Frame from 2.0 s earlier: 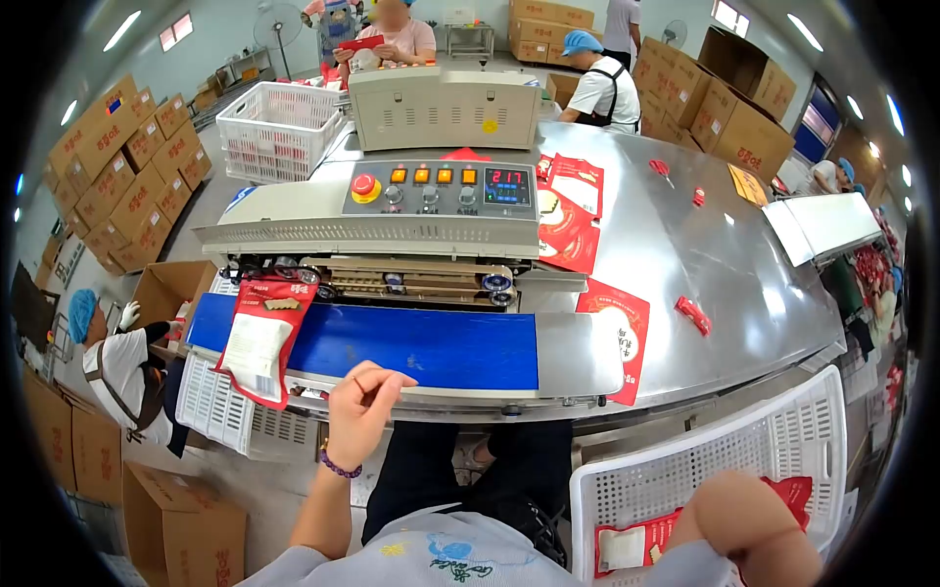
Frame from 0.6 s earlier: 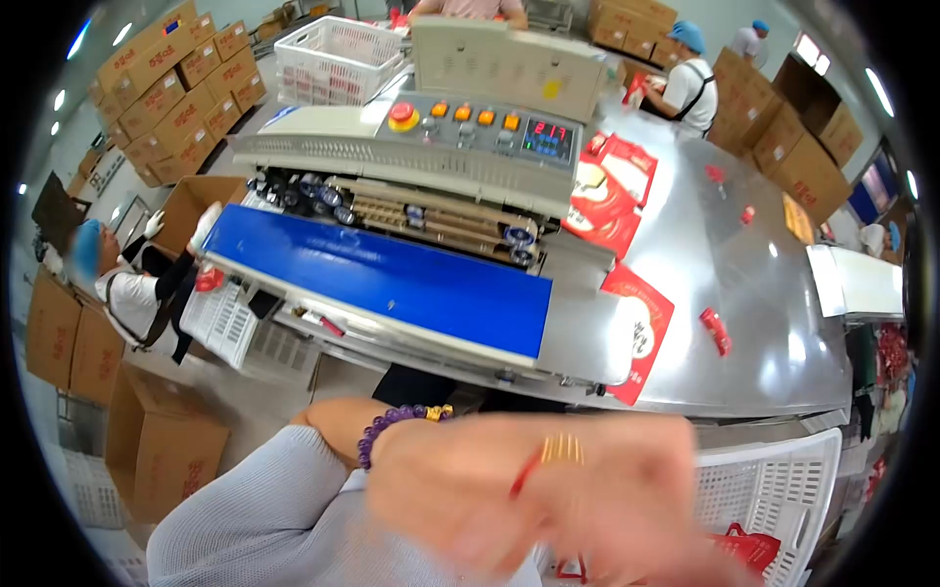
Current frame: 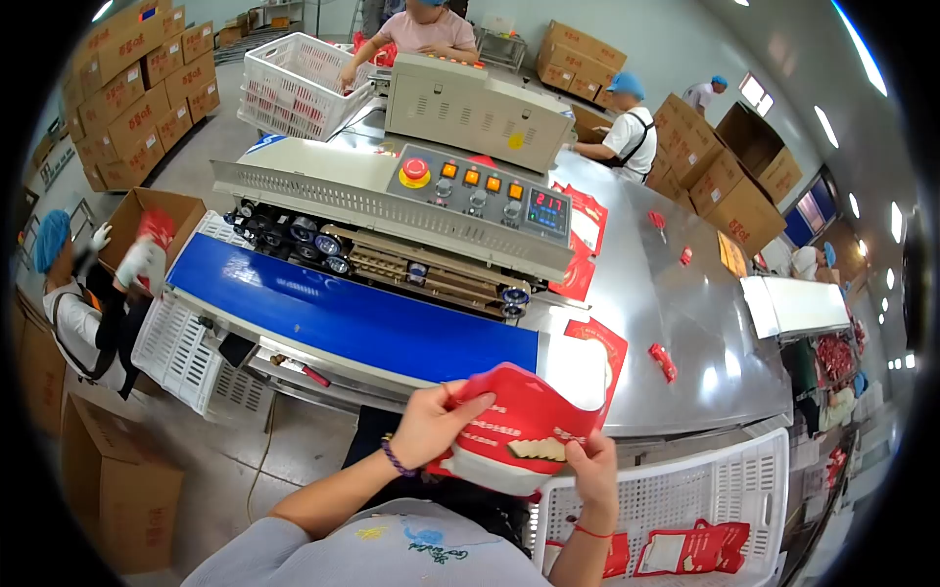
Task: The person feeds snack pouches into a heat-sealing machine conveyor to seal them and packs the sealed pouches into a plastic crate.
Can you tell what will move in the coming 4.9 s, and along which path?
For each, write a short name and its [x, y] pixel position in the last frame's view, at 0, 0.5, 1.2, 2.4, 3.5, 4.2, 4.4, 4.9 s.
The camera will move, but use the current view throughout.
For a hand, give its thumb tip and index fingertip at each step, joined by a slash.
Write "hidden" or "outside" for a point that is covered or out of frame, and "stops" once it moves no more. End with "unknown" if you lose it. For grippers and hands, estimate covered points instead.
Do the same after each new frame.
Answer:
red snack pouch: [511, 430] [559, 424] [575, 381] [227, 233] stops
red snack pouch: [595, 555] [595, 555] [595, 555] [595, 555] [653, 476] [545, 356] [549, 345] [478, 331]
left hand: [491, 396]/[495, 385] [531, 379]/[533, 384] [537, 323]/[537, 335] [503, 390]/[504, 405] [604, 458]/[624, 402] [514, 303]/[508, 319] [513, 290]/[512, 301] [446, 267]/[443, 279]
right hand: [563, 439]/[559, 423] [612, 407]/[612, 402] [625, 337]/[637, 350] [625, 474]/[633, 481] [656, 471]/[667, 477] [596, 345]/[599, 353] [598, 320]/[612, 330] [537, 301]/[554, 311]

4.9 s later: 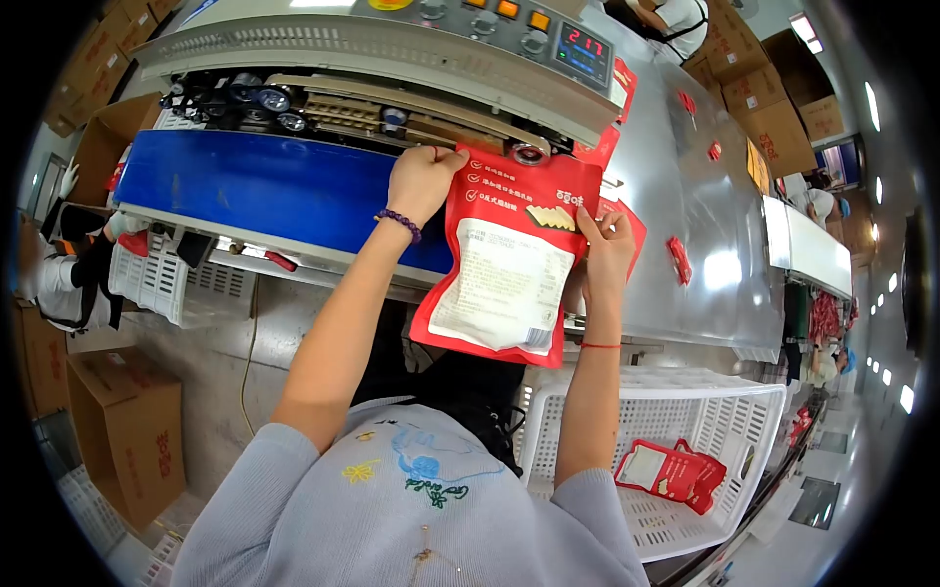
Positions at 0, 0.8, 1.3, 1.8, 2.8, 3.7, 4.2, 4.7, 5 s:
red snack pouch: [507, 257] [575, 343] [575, 343] [575, 343] hidden hidden hidden hidden hidden
red snack pouch: [664, 474] [664, 474] [653, 468] [636, 404] [576, 322] [568, 269] [545, 255] [529, 276] [529, 276]
left hand: [461, 149]/[457, 164] [596, 338]/[588, 352] [586, 343]/[575, 357] [615, 438]/[652, 386] [528, 257]/[532, 268] [537, 189]/[537, 202] [504, 156]/[501, 170] [301, 159]/[321, 146] [342, 182]/[374, 171]
right hand: [584, 209]/[604, 226] [702, 451]/[708, 453] [679, 469]/[687, 472] [658, 453]/[668, 452] [632, 328]/[625, 321] [636, 257]/[638, 255] [618, 222]/[635, 232] [648, 384]/[633, 390] [560, 416]/[566, 418]

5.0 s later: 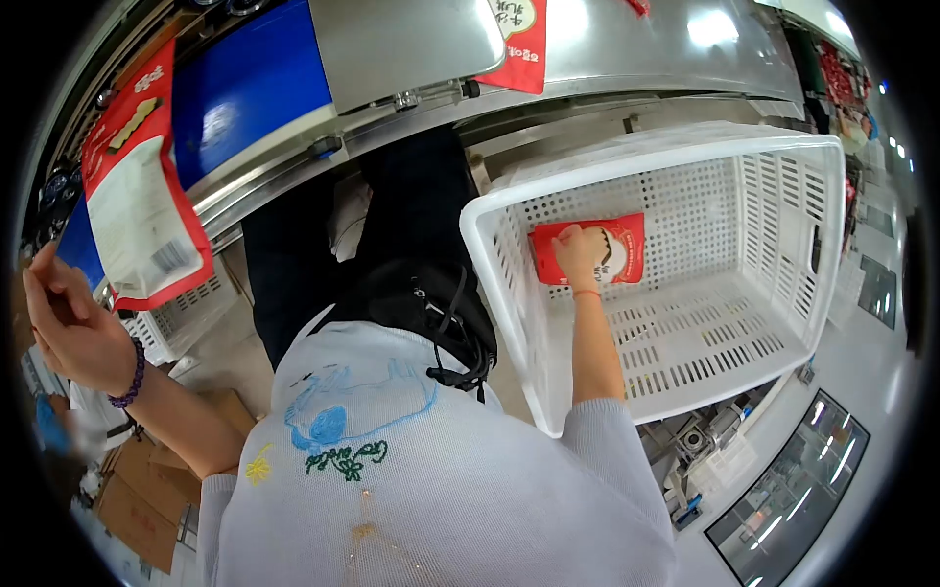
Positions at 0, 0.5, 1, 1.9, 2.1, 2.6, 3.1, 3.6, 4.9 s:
red snack pouch: [590, 249] [595, 252] [565, 279] [283, 283] [282, 282] [285, 297] [250, 298] [292, 158] [362, 48]
left hand: [35, 279]/[49, 234] [74, 220]/[108, 190] [320, 275]/[331, 165] [236, 361]/[202, 288] [227, 372]/[198, 300] [237, 351]/[253, 339] [176, 357]/[150, 315] [145, 265]/[142, 237] [179, 27]/[200, 39]
right hand: [553, 231]/[563, 231] [559, 248]/[565, 238] [666, 324]/[649, 300] [264, 333]/[221, 258] [254, 344]/[210, 256] [252, 342]/[199, 289] [241, 324]/[206, 285] [208, 230]/[217, 175] outside

